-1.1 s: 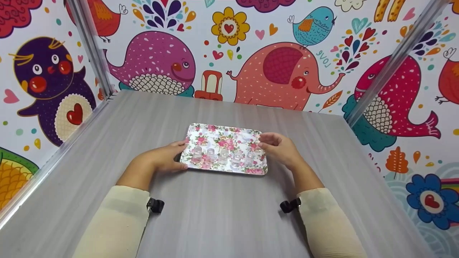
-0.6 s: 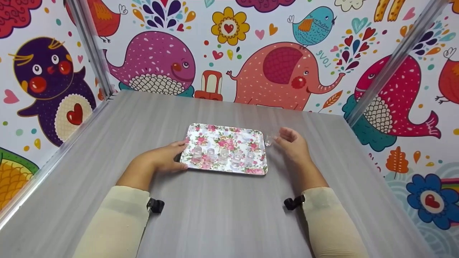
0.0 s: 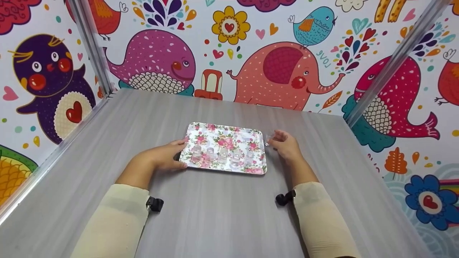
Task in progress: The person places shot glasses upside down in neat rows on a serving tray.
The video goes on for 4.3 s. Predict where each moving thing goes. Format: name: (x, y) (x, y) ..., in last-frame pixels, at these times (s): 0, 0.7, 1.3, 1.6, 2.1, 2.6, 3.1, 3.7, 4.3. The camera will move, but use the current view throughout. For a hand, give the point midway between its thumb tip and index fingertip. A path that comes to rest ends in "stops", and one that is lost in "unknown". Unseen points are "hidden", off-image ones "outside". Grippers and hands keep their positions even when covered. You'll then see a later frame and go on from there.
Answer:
clear shot glass: (269, 141) (269, 140) (271, 138) (271, 141) (267, 142) (268, 147) (263, 153) (260, 158) (260, 158)
right hand: (271, 139) (268, 144) (269, 142) (269, 146) (266, 148) (264, 149) (260, 156) (257, 161) (256, 160)

